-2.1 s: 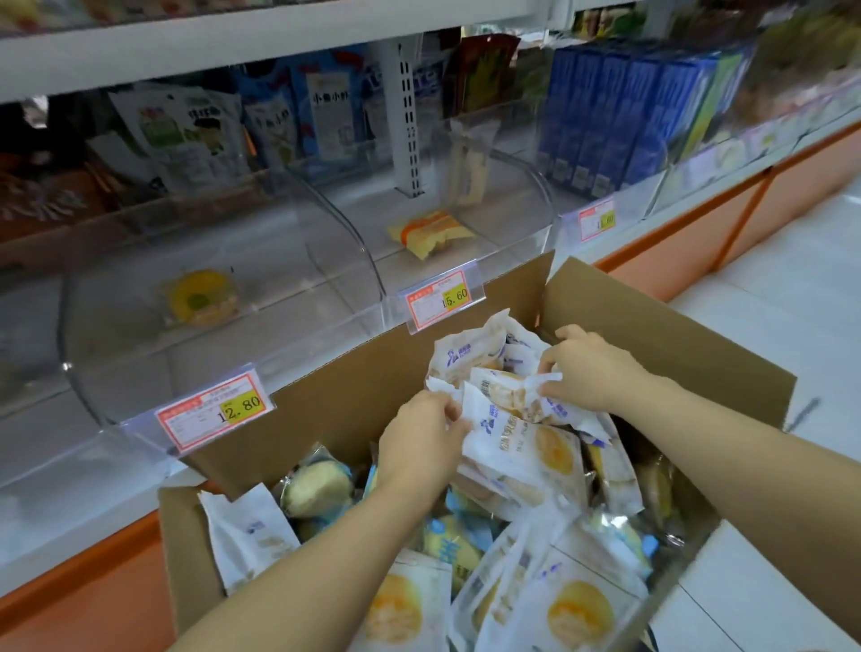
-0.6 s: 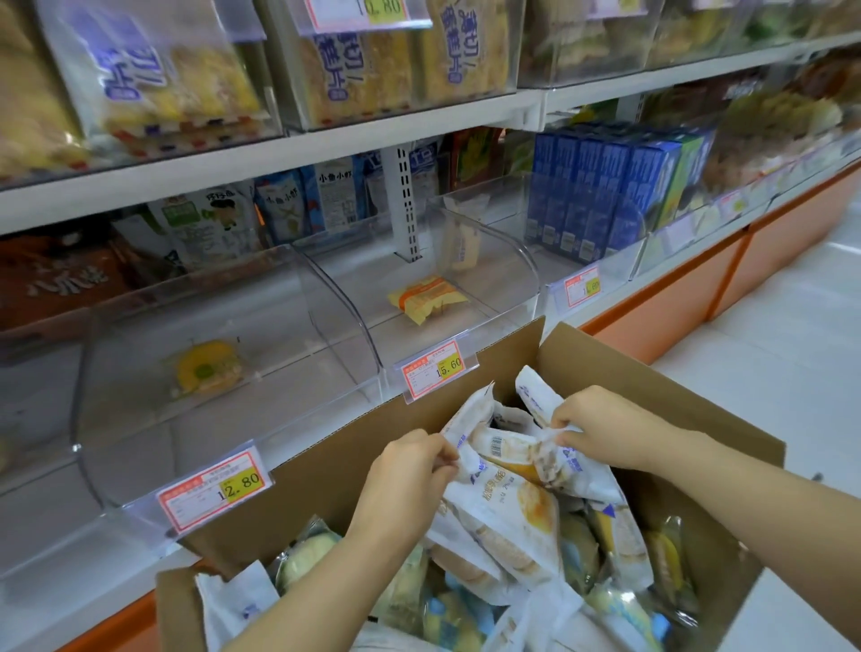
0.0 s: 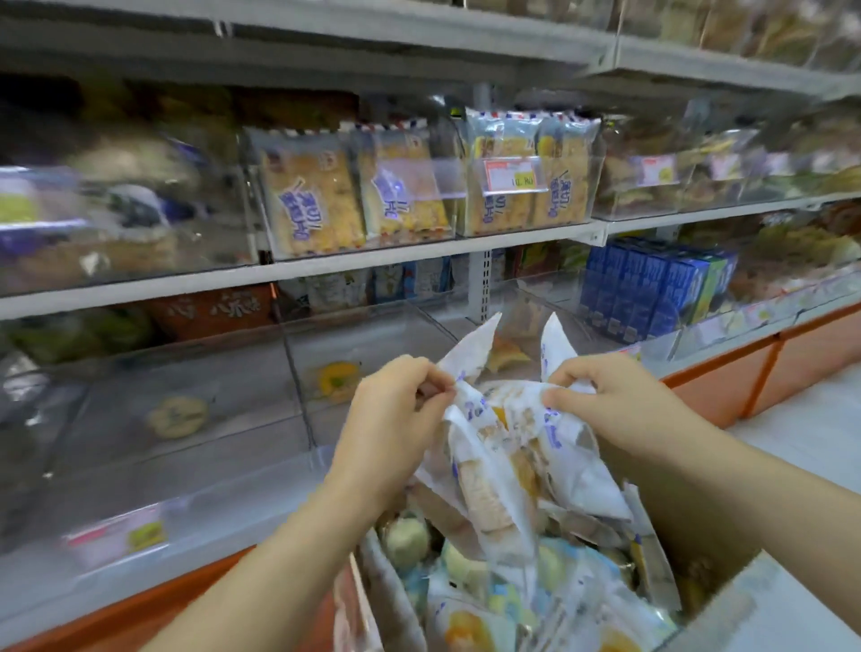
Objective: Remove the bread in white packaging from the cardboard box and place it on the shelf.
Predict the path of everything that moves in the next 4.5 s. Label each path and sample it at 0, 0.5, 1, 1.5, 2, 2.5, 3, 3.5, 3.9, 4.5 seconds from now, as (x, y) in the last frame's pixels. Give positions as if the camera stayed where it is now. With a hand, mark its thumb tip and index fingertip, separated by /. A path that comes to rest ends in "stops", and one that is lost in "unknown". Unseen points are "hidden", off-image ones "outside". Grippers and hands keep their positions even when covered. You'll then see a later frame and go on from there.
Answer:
bunch of white bread packets: (484, 481) (27, 508) outside outside outside outside outside stops
bunch of white bread packets: (562, 444) outside outside outside outside outside outside outside outside outside
left hand: (446, 390)/(452, 395) outside outside outside outside outside outside outside outside outside
right hand: (539, 390)/(548, 408) (116, 366)/(113, 390) outside outside/(18, 459) outside outside outside/(18, 444) (8, 385)/(8, 383) (17, 376)/(26, 372) outside

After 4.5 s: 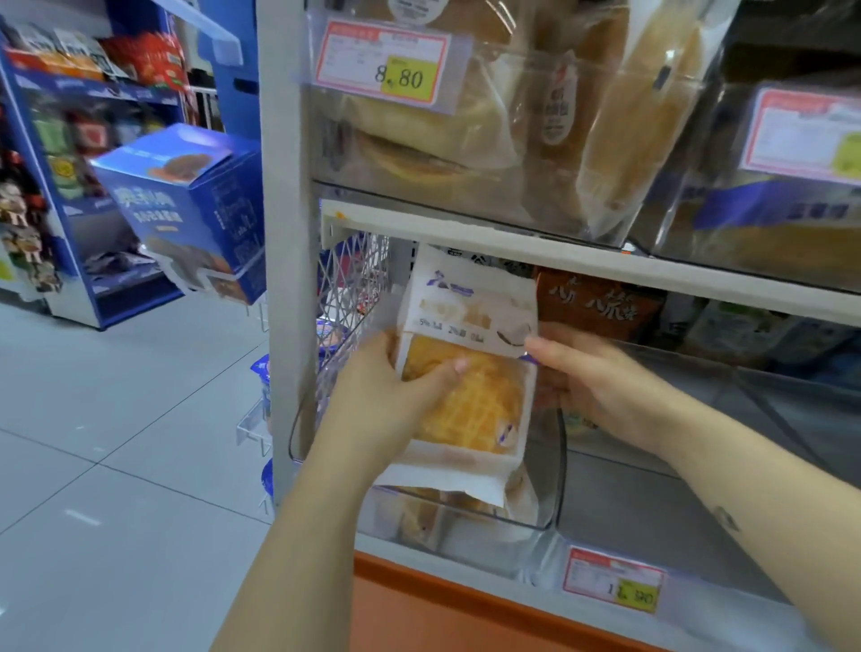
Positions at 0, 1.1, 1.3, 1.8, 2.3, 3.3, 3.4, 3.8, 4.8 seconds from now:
bunch of white bread packets: (491, 511) (486, 461) (486, 455) (445, 471) (439, 464) (397, 437) (411, 447) (471, 458) (491, 414)
bunch of white bread packets: (461, 383) (493, 371) (493, 371) (502, 341) stops
left hand: (465, 358)/(439, 341) (458, 404)/(457, 376) (459, 392)/(456, 366) (442, 414)/(449, 405) (439, 414)/(445, 401) (374, 371)/(341, 298) (385, 376)/(355, 308) (453, 369)/(431, 326) (467, 423)/(441, 382)
right hand: (522, 344)/(497, 330) (510, 343)/(525, 305) (496, 335)/(507, 309) (537, 367)/(540, 353) (512, 367)/(517, 317) (513, 397)/(501, 380) (504, 393)/(493, 363) (472, 408)/(488, 419) (500, 431)/(510, 356)

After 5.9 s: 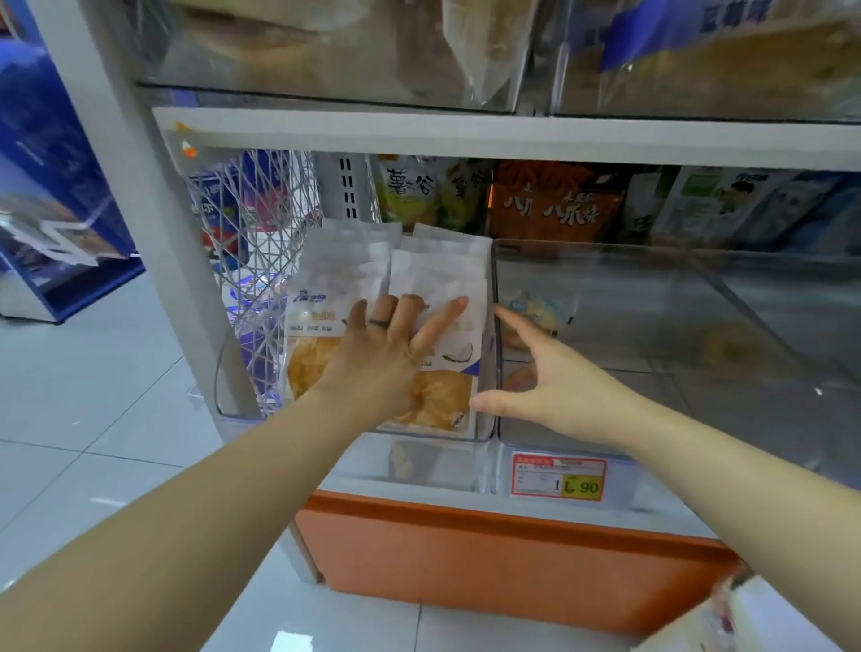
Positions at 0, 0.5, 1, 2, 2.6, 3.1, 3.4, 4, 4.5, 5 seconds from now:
white bread packet: hidden hidden outside outside outside outside hidden (367, 300) (250, 307) (312, 337)
bunch of white bread packets: hidden hidden hidden outside outside outside outside (582, 351) (434, 267) (412, 353)
white bread packet: hidden hidden hidden hidden hidden hidden hidden hidden (423, 195) (365, 242)
left hand: (418, 409)/(443, 289) (426, 378)/(454, 275) (775, 487)/(770, 446) outside outside outside outside (360, 310)/(284, 286) (297, 325)/(241, 298) (346, 371)/(353, 343)
right hand: (462, 397)/(484, 294) (468, 404)/(486, 293) outside outside outside unknown

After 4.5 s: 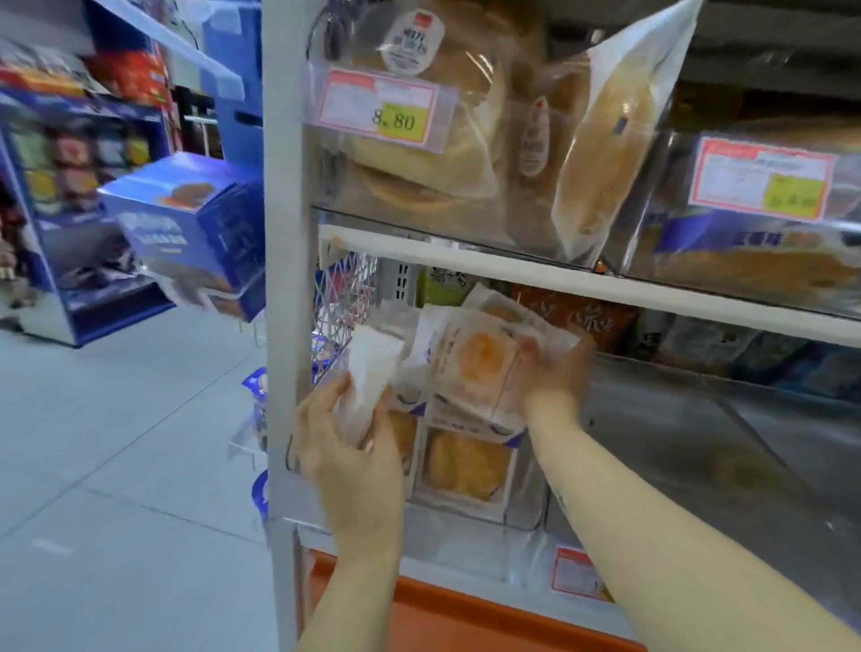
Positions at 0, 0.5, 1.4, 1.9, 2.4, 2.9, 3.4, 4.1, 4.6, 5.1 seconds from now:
white bread packet: (366, 383) (397, 410) (403, 385) (377, 406) (375, 436) (362, 428) stops
bunch of white bread packets: (487, 360) (466, 435) (455, 499) (447, 488) (454, 484) (469, 415) (468, 444) (489, 443) (482, 478) (483, 513)
white bread packet: (522, 320) (520, 366) (520, 366) (520, 366) (520, 366) (520, 366) (520, 366) (520, 366) (523, 364) (582, 362)
left hand: (381, 398)/(346, 370) (405, 444)/(416, 419) (403, 409)/(345, 346) (351, 423)/(308, 362) (356, 438)/(341, 383) (391, 438)/(394, 425) (509, 454)/(471, 387) (444, 442)/(446, 384) (443, 442)/(426, 390) (426, 428)/(421, 389)
right hand: (533, 329)/(562, 323) (472, 390)/(461, 371) (440, 403)/(436, 356) (430, 452)/(448, 389) (455, 438)/(455, 417) (471, 397)/(476, 380) (499, 393)/(456, 396) (493, 403)/(489, 355) (562, 363)/(593, 351) (630, 382)/(618, 352)

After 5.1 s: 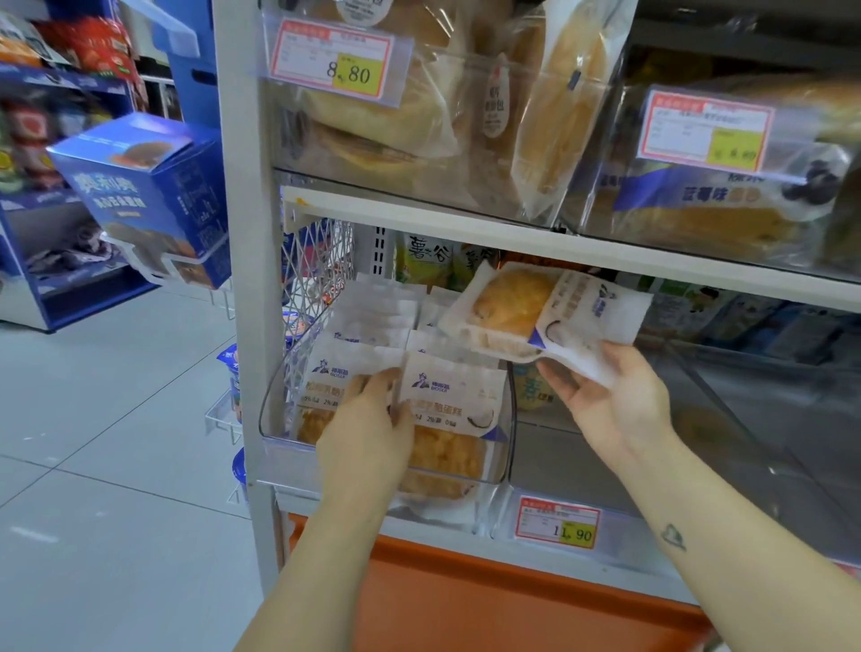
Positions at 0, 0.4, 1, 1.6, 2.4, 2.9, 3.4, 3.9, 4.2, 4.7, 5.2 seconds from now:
white bread packet: (541, 316) (476, 374) (449, 413) (445, 447) (445, 446) (450, 458) stops
left hand: (398, 391)/(394, 354) (437, 399)/(396, 335) (414, 421)/(400, 394) (429, 453)/(412, 426) (412, 425)/(404, 400) (643, 482)/(645, 429) outside outside outside outside outside
right hand: (593, 341)/(582, 313) (505, 317)/(511, 319) (459, 397)/(463, 360) (452, 407)/(458, 413) (468, 431)/(445, 381) (723, 554)/(692, 508) outside outside outside outside outside

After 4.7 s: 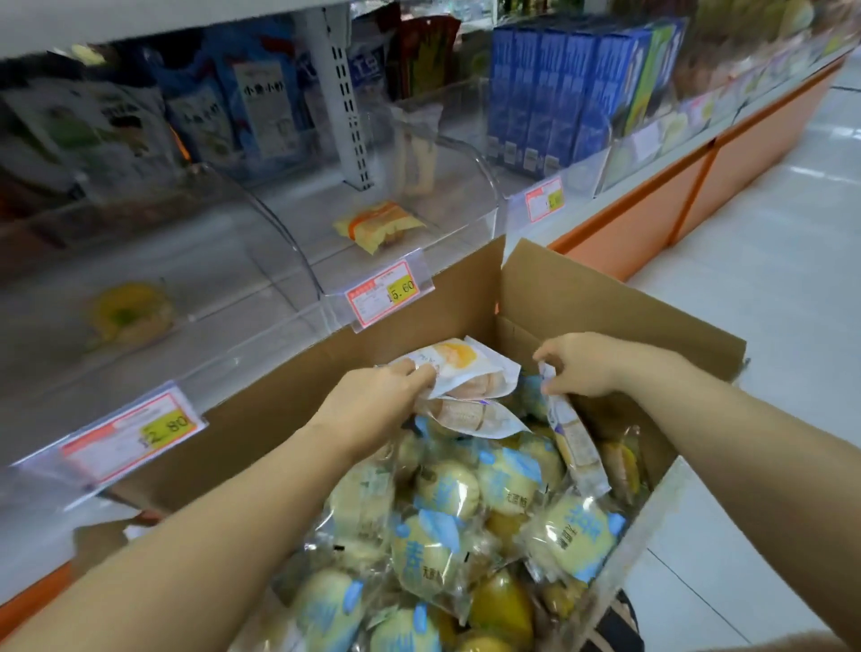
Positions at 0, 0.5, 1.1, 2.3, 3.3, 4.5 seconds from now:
bunch of white bread packets: (464, 383) (359, 452) outside outside hidden outside
white bread packet: (572, 430) (543, 416) (230, 564) outside hidden hidden
left hand: (395, 397)/(419, 383) (275, 446)/(273, 426) outside unknown
right hand: (536, 385)/(532, 357) (516, 382)/(510, 378) (186, 568)/(207, 515) outside unknown

